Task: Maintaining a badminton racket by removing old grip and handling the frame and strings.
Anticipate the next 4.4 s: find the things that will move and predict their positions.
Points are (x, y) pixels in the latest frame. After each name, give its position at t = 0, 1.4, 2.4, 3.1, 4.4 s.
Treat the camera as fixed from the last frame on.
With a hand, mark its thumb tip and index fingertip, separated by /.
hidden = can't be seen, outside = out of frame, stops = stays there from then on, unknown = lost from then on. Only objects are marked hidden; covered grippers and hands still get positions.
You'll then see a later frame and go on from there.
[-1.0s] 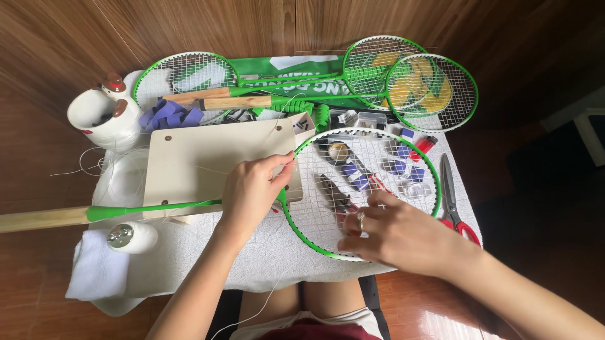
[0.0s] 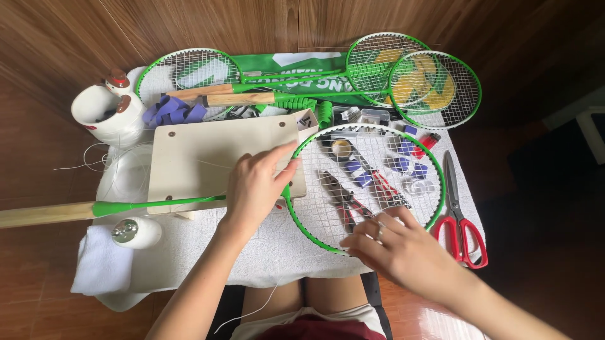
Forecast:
white racket string: (280, 281) (323, 291) (318, 280) (323, 275) (332, 276)
left hand: (296, 162)/(293, 149) (339, 262)/(350, 271) (338, 266)/(343, 278) (342, 260)/(329, 273) (331, 274)/(334, 281)
right hand: (357, 255)/(347, 238) (365, 275)/(358, 267) (367, 266)/(372, 261) (366, 267)/(373, 260) (365, 271)/(366, 273)

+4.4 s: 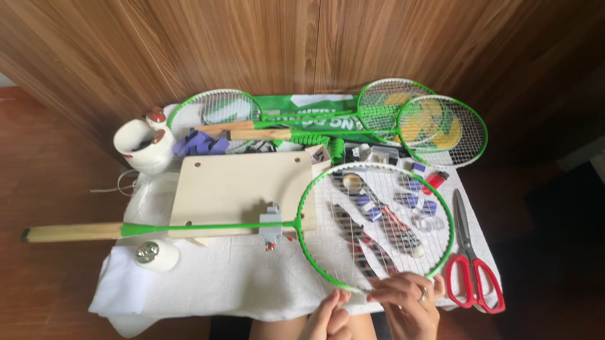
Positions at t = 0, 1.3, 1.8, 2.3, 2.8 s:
white racket string: (338, 298) (337, 295) (329, 308) (309, 293) (329, 301)
left hand: (338, 296)/(341, 304) (334, 304)/(341, 322) (334, 323)/(325, 318) (324, 307)/(345, 311) (314, 275)/(332, 258)
right hand: (371, 292)/(372, 293) (372, 290)/(381, 283) (370, 289)/(381, 277) (348, 301)/(350, 296) (347, 296)/(352, 301)

